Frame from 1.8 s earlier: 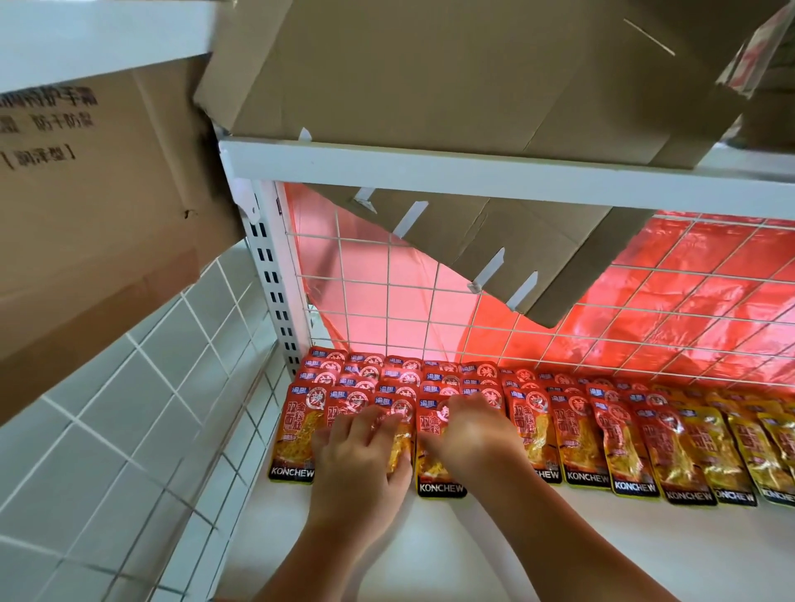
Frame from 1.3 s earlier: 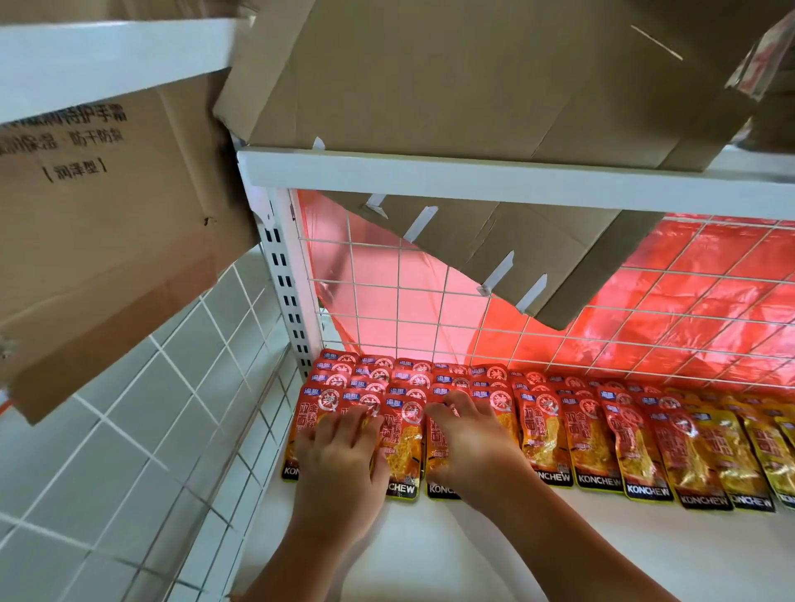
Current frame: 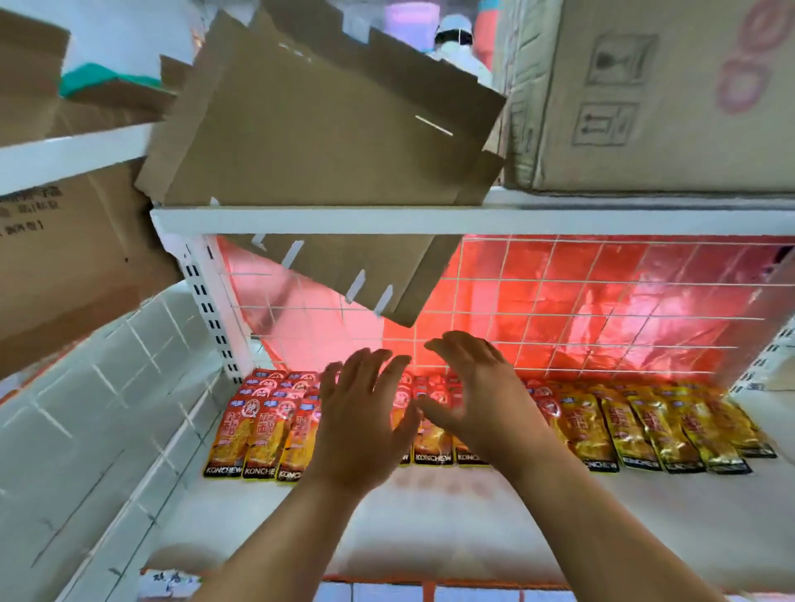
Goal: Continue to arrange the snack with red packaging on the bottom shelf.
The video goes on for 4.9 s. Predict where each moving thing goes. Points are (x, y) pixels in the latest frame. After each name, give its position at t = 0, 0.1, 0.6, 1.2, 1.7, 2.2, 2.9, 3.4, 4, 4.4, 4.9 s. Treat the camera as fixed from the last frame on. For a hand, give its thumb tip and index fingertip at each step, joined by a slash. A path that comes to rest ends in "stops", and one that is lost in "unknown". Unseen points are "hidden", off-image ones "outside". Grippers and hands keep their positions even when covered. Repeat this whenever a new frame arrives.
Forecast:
left hand: (413, 400)/(402, 362) (468, 391)/(453, 350) outside outside outside outside outside outside outside outside outside
right hand: (416, 395)/(425, 339) (477, 389)/(484, 322) outside unknown

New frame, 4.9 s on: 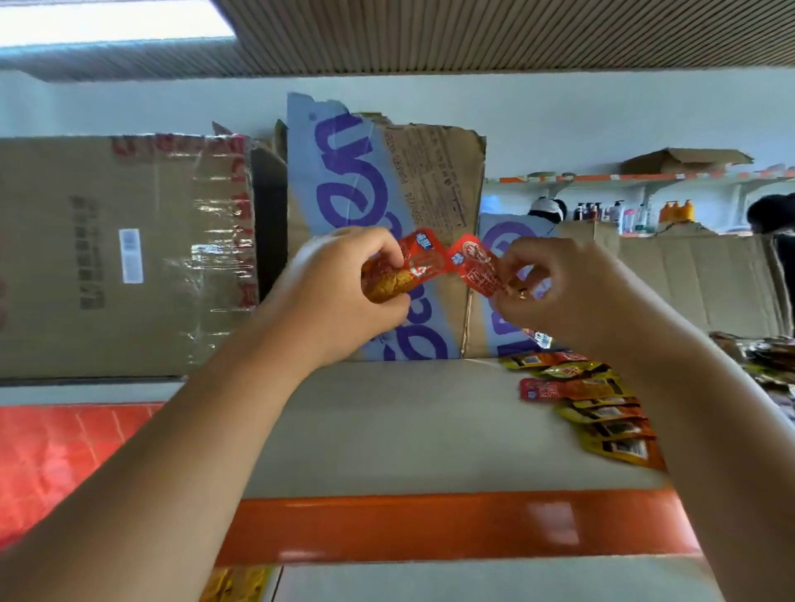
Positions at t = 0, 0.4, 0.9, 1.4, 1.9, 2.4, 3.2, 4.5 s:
red Konchew snack packet: (395, 271) outside outside outside outside outside outside outside
red Konchew snack packet: (494, 285) (146, 322) outside outside outside outside outside outside
left hand: (413, 297)/(405, 263) (21, 369)/(2, 306) outside outside outside outside outside outside
right hand: (491, 296)/(497, 290) (180, 364)/(184, 337) outside outside outside outside outside outside

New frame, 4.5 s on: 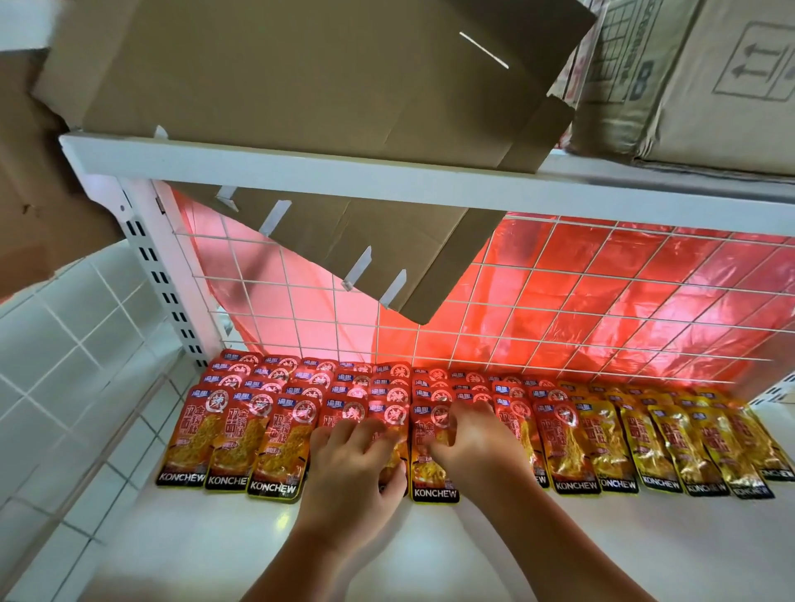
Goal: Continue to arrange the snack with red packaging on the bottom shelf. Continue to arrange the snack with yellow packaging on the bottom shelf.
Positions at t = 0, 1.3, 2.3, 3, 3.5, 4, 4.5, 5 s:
left hand: (398, 464)/(397, 439) outside outside outside outside outside outside outside

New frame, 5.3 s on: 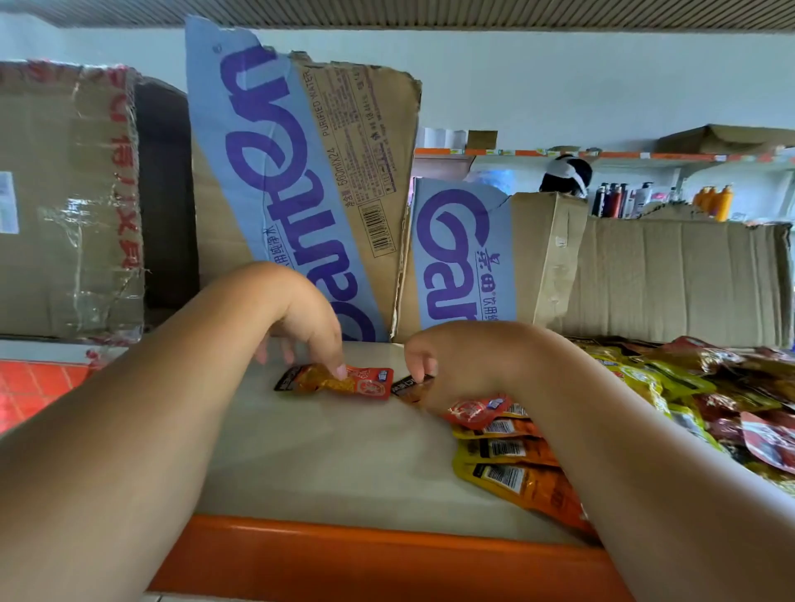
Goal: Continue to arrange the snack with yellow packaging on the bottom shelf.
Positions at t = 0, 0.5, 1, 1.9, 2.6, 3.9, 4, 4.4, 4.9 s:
red Konchew snack packet: (333, 380) (367, 368) (361, 310) outside outside outside outside outside outside
red Konchew snack packet: (455, 403) (474, 371) (444, 319) outside outside outside outside outside outside
left hand: (336, 377)/(331, 363) (372, 392)/(378, 361) (377, 326)/(369, 304) outside outside outside outside outside outside
right hand: (422, 409)/(417, 382) (431, 362)/(440, 350) (427, 319)/(438, 317) outside outside outside outside outside outside

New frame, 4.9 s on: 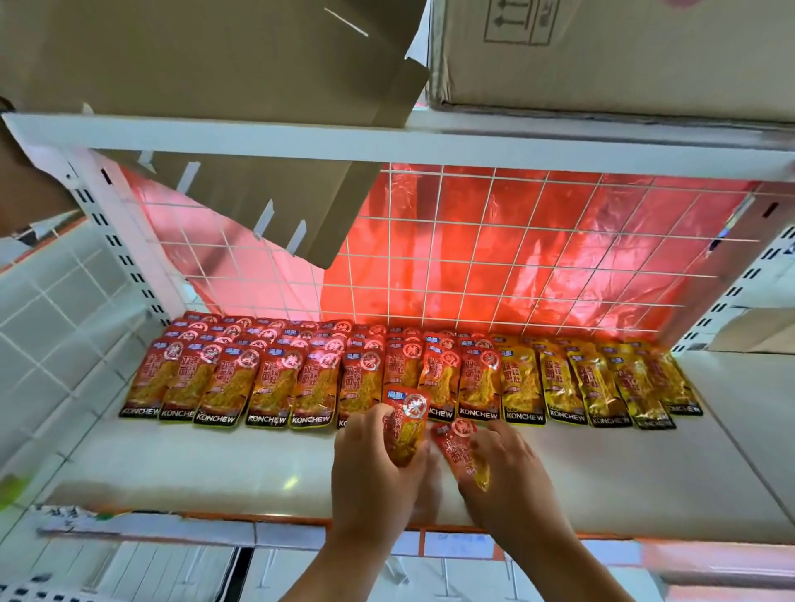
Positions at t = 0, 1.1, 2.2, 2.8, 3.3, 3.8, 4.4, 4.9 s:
red Konchew snack packet: (404, 428) (406, 431) (410, 430) (409, 415) (409, 377) (405, 386) stops
red Konchew snack packet: (467, 459) (467, 481) (467, 481) (467, 481) (456, 474) (470, 464) (438, 380) (430, 387)
left hand: (429, 444)/(394, 412) (436, 436)/(400, 414) (430, 448)/(403, 417) (432, 427)/(398, 396) (429, 381)/(400, 343) (414, 394)/(397, 364) (410, 415)/(408, 380) (411, 413)/(410, 383)
right hand: (459, 475)/(466, 452) (437, 426)/(433, 380) (471, 408)/(467, 349) (441, 448)/(452, 417) (440, 493)/(449, 457) (455, 485)/(456, 445) (425, 368)/(448, 354) (416, 374)/(443, 357)

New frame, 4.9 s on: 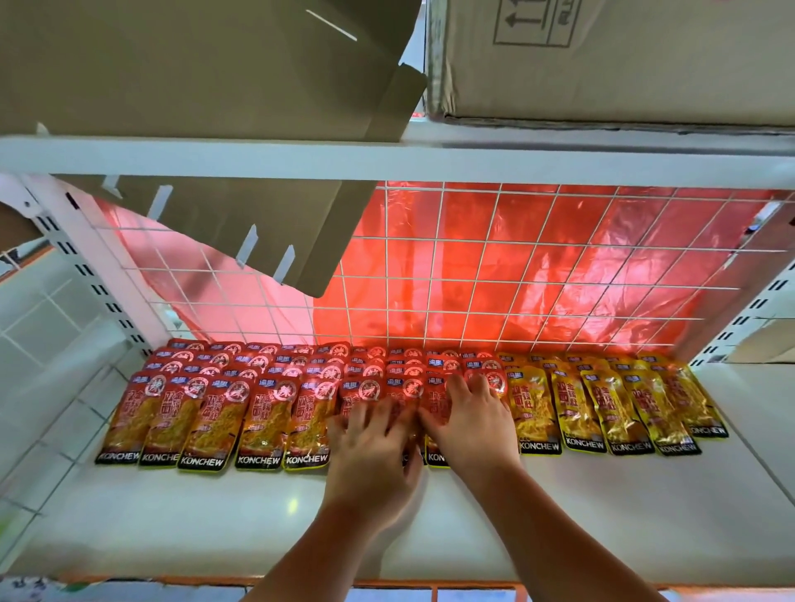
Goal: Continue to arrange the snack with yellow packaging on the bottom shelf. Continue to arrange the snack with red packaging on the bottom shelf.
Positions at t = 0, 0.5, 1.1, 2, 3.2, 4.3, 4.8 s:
right hand: (419, 405)/(448, 383) (417, 425)/(431, 381) (419, 431)/(428, 385) (427, 440)/(439, 399) unknown

